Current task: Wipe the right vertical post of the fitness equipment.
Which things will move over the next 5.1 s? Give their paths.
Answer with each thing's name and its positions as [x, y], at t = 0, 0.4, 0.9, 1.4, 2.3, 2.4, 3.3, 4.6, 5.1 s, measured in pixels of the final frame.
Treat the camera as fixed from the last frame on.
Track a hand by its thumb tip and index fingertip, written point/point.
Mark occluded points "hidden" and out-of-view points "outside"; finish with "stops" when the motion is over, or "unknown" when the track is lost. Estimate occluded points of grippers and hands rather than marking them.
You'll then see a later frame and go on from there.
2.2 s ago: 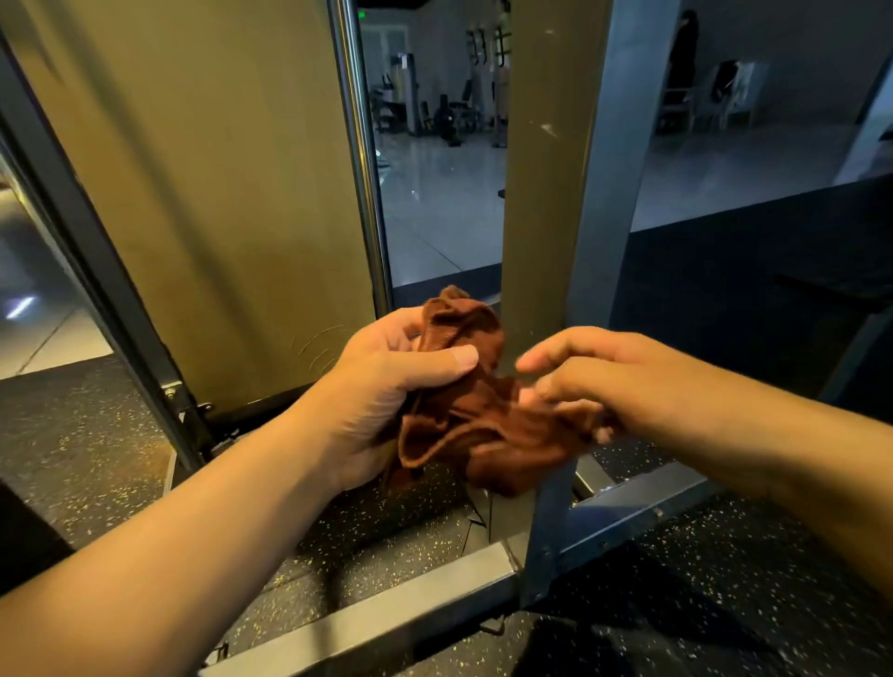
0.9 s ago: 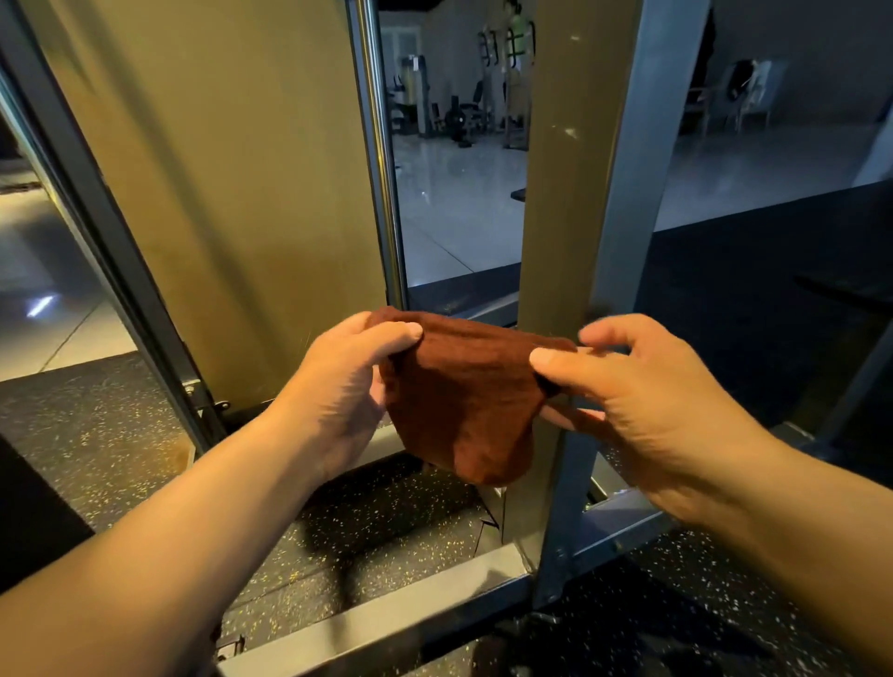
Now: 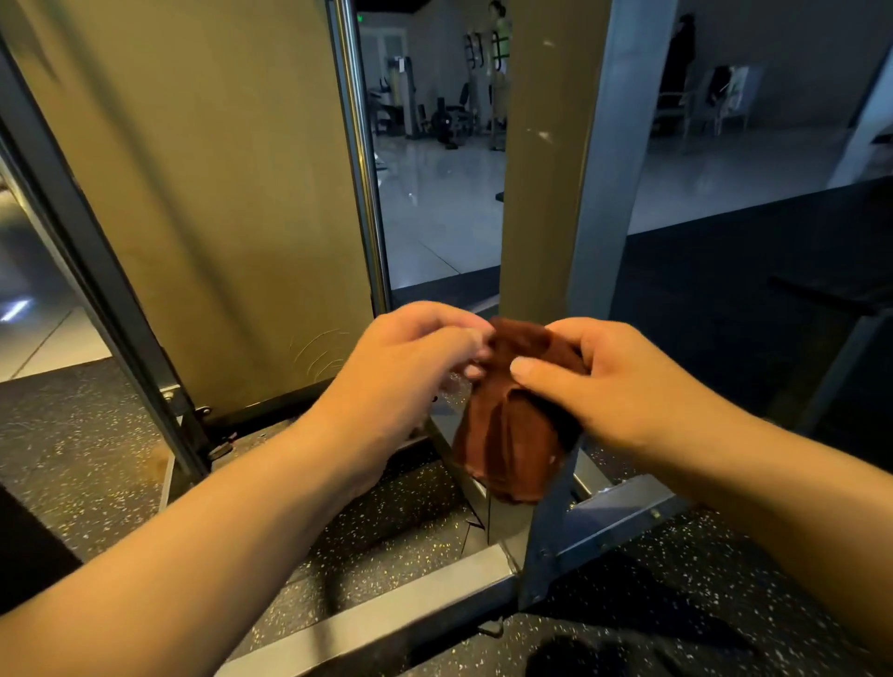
brown cleaning cloth: [513, 412] [541, 393] [689, 274] [591, 287] [589, 273] [584, 329] [582, 345] [553, 525] [572, 441]
left hand: [485, 336]/[496, 339] [536, 355]/[550, 363] [510, 273]/[518, 257] [548, 263]/[543, 220] [545, 288]/[526, 231] [542, 304]/[526, 242] [535, 352]/[521, 293] [523, 454]/[503, 402] [523, 451]/[504, 407]
right hand: [503, 359]/[502, 360] [584, 322]/[579, 289] [695, 241]/[709, 211] [559, 351]/[614, 251] [584, 318]/[614, 246] [572, 367]/[601, 303] [568, 389]/[599, 329] [544, 574]/[560, 508] [559, 468]/[590, 424]

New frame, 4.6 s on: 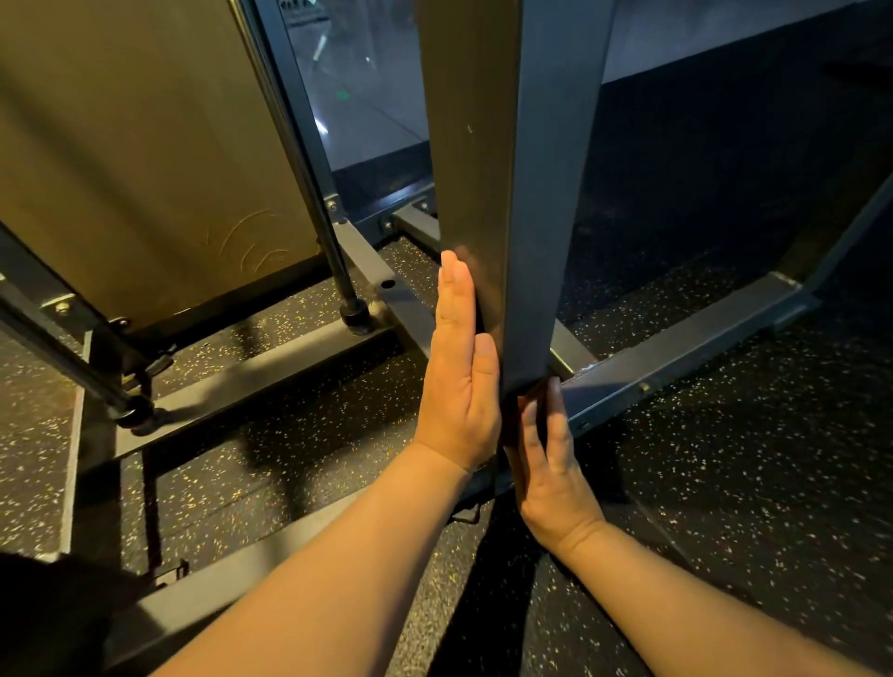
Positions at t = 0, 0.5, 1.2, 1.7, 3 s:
brown cleaning cloth: [527, 412] [543, 304] outside outside hidden
left hand: [481, 331]/[451, 265] [481, 327]/[455, 273] [452, 81]/[410, 20] outside outside
right hand: [519, 462]/[533, 393] [527, 343]/[569, 274] [545, 67]/outside outside unknown

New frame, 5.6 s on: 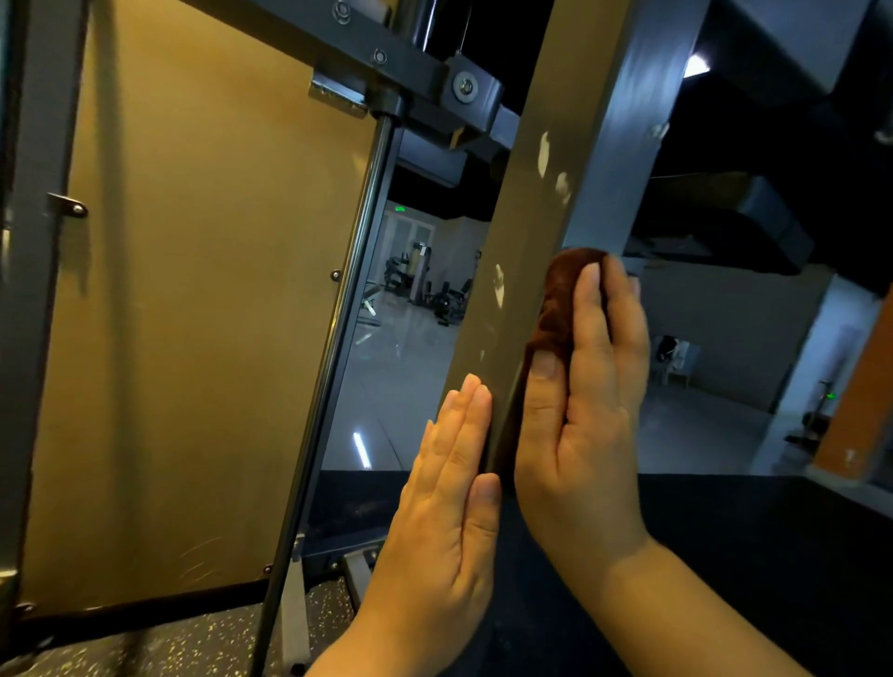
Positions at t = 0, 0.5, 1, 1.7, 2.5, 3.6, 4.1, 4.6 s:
brown cleaning cloth: [564, 300] [578, 244] [577, 238] [530, 372] [507, 413] [431, 481] [419, 540] [396, 561]
left hand: [489, 472]/[474, 382] [489, 485]/[473, 394] [482, 477]/[466, 391] [486, 485]/[472, 397] [452, 479]/[437, 388] [421, 500]/[413, 440] [411, 540]/[401, 475] [385, 565]/[390, 515]
right hand: [550, 356]/[597, 279] [564, 294]/[611, 215] [567, 287]/[605, 208] [526, 416]/[545, 331] [433, 475]/[432, 370] [487, 445]/[525, 367] [486, 462]/[524, 387] [483, 462]/[533, 382]

